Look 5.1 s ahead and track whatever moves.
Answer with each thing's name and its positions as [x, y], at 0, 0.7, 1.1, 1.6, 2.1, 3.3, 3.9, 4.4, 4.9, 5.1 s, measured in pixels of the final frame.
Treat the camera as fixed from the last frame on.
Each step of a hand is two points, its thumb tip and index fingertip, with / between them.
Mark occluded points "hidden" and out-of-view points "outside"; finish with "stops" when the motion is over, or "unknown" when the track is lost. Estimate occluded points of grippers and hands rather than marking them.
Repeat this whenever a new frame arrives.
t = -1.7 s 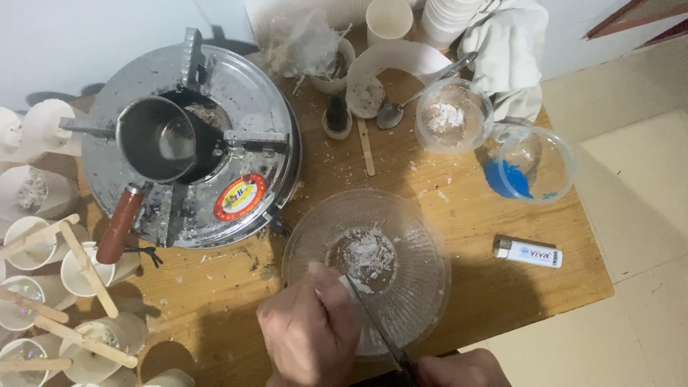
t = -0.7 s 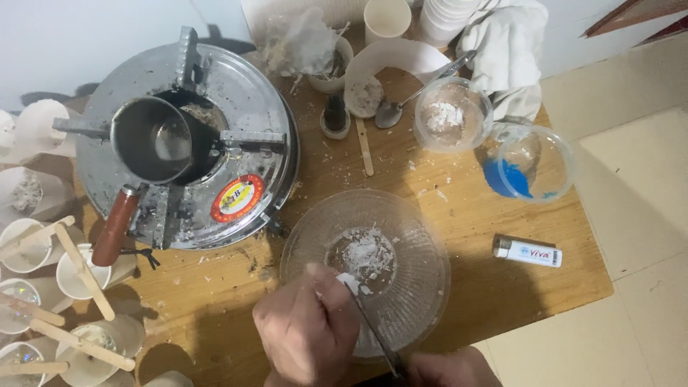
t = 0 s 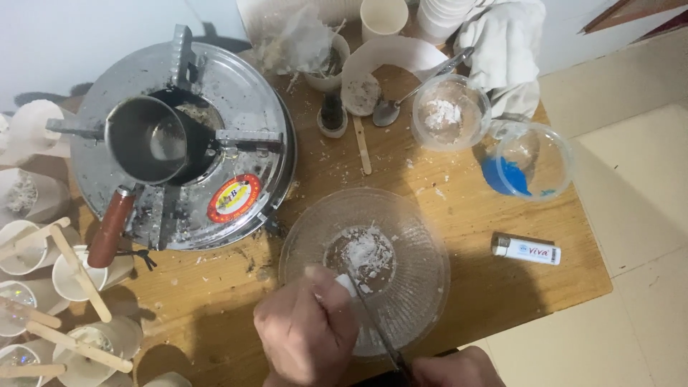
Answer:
orange-handled scissors: [396, 359] [395, 359] [390, 358] [394, 354] [391, 360] [386, 364] [391, 360] [453, 322] [466, 309] [445, 338]
small white wax chunk: [344, 285] [345, 284] [347, 287] [344, 285] [344, 285] [341, 281] [337, 278] [301, 288] [316, 289] [330, 296]
left hand: [315, 270]/[320, 317] [319, 273]/[325, 313] [321, 274]/[324, 316] [316, 272]/[321, 318] [318, 279]/[334, 295] [311, 271]/[325, 297] [313, 269]/[317, 308] [260, 277]/[305, 280] [278, 260]/[326, 285] [302, 279]/[320, 278]
right hand: outside [418, 384]/[448, 386] outside outside outside outside [408, 384]/[440, 384] [433, 367]/[462, 366] [450, 355]/[439, 323] [427, 384]/[422, 350]

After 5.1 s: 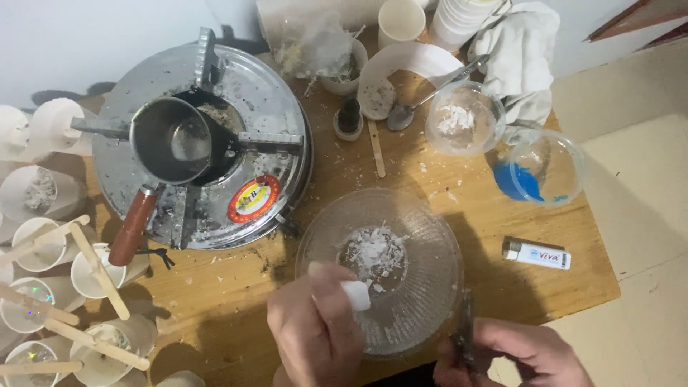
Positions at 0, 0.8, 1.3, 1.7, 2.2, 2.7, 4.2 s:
orange-handled scissors: [463, 339] [404, 358] [412, 360] [403, 367] stops
small white wax chunk: [355, 295] [370, 301] [381, 287] [382, 289] [373, 283] stops
left hand: [328, 278]/[343, 277] [341, 295]/[359, 293] [355, 282]/[368, 294] [359, 284]/[367, 295] [346, 277]/[359, 292] stops
right hand: [446, 383]/[440, 350] outside outside outside outside/[442, 386] outside outside

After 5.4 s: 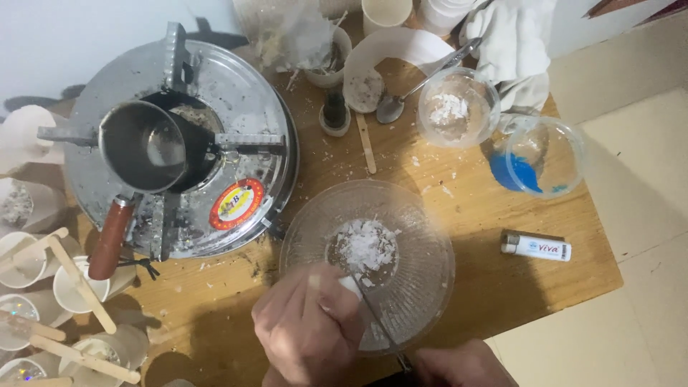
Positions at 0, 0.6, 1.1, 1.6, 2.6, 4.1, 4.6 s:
orange-handled scissors: [401, 358] [468, 306] [456, 309] [454, 288] [435, 320] [425, 332] [425, 339]
small white wax chunk: [349, 286] [300, 266] [329, 274] [337, 266] [380, 301] [351, 289] [350, 294]
left hand: [324, 279]/[339, 289] [269, 238]/[321, 258] [299, 228]/[352, 226] [345, 264]/[359, 223] [369, 312]/[381, 282] [345, 301]/[337, 281] [341, 306]/[336, 287]
right hand: outside [436, 349]/[477, 336] [452, 326]/[479, 284] [443, 307]/[493, 299] [413, 369]/[456, 349] [396, 363]/[461, 369] outside/[437, 374]

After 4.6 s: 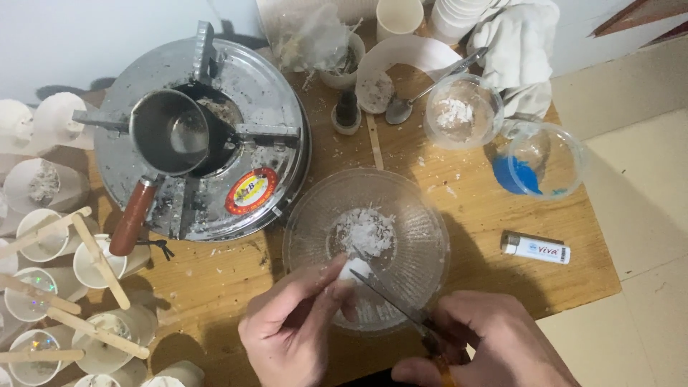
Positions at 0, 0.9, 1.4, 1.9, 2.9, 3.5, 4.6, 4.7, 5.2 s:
orange-handled scissors: [424, 326] [417, 335] [421, 338] [413, 340] [462, 285] [404, 260] [397, 273] [400, 276] [417, 286]
small white wax chunk: [355, 271] [356, 282] [352, 269] [350, 283] [338, 242] [374, 302] hidden hidden hidden
left hand: [346, 281]/[342, 263] [347, 293]/[340, 287] [341, 285]/[337, 278] [344, 292]/[338, 287] [341, 254]/[349, 231] [423, 263]/[415, 310] [408, 274]/[415, 297] [412, 279]/[420, 293] [413, 291]/[413, 311]
right hand: [390, 371]/[435, 359] outside/[453, 368] [392, 375]/[453, 372] [396, 386]/[441, 372] [427, 316]/[480, 311] [441, 288]/[460, 261] [439, 268]/[454, 242] [440, 266]/[460, 237] [464, 266]/[470, 257]

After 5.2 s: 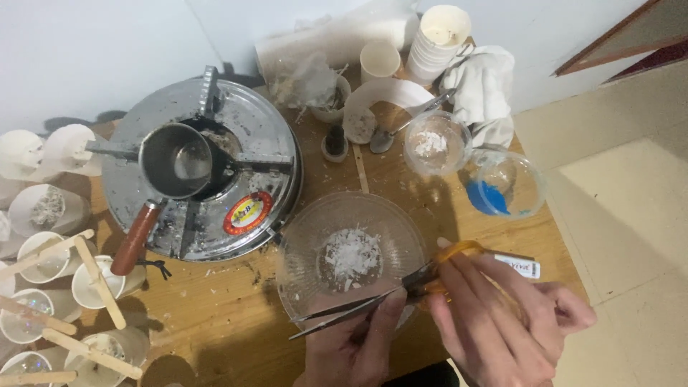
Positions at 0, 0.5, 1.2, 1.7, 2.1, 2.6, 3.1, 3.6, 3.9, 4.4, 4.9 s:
orange-handled scissors: [400, 290] [406, 283] [458, 262] [437, 291] [439, 292] [421, 294] [423, 294] [425, 294] [418, 299] [420, 301] [419, 306]
small white wax chunk: hidden hidden [327, 275] [336, 280] [342, 277] [363, 289] [356, 289] [352, 290] [353, 292] [353, 288] [355, 286]
left hand: [397, 295]/[397, 315] [387, 304]/[390, 274] [334, 273]/[343, 238] [324, 274]/[350, 288] [354, 291]/[355, 250] [367, 299]/[358, 276] [365, 304]/[357, 278] [370, 307]/[358, 268] [363, 304]/[346, 274] [361, 300]/[350, 273] [361, 303]/[352, 276]
right hand: [438, 269]/[443, 263] [434, 291]/[450, 262] [460, 290]/[478, 255] [446, 322]/[465, 272] [440, 322]/[471, 270] [441, 304]/[456, 280] [445, 305]/[464, 284] [446, 299]/[468, 287] [420, 319]/[457, 294] [454, 307]/[468, 300] [414, 329]/[465, 313]

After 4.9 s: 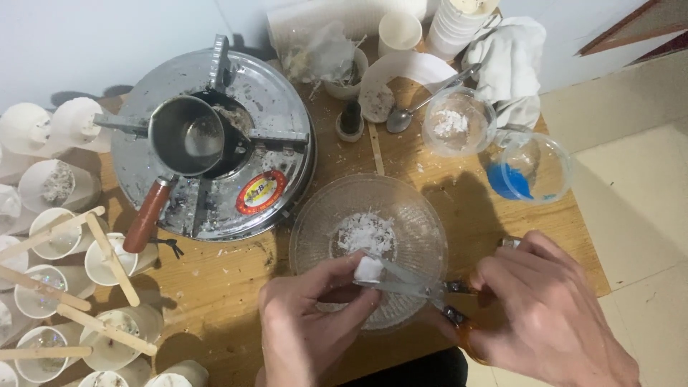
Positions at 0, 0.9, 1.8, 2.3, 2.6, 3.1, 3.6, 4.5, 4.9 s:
orange-handled scissors: [434, 292] [429, 295] [433, 289] [439, 287] [446, 264] [410, 238] [444, 214] [404, 236] [399, 248]
small white wax chunk: [369, 271] [364, 272] [360, 270] [344, 263] [320, 259] [302, 251] [310, 243] [322, 260] [340, 272]
left hand: [374, 289]/[366, 261] [373, 289]/[367, 262] [371, 281]/[366, 263] [354, 269]/[346, 249] [323, 265]/[315, 259] [307, 252]/[292, 241] [327, 260]/[328, 224] [335, 269]/[321, 253] [346, 285]/[333, 265]
right hand: [427, 316]/[482, 301] [435, 321]/[487, 309] [482, 305]/[492, 303] [441, 315]/[486, 301] [495, 279]/[487, 241] [434, 210]/[458, 208] [486, 188]/[476, 164] [432, 212]/[449, 215] [417, 228]/[458, 227]

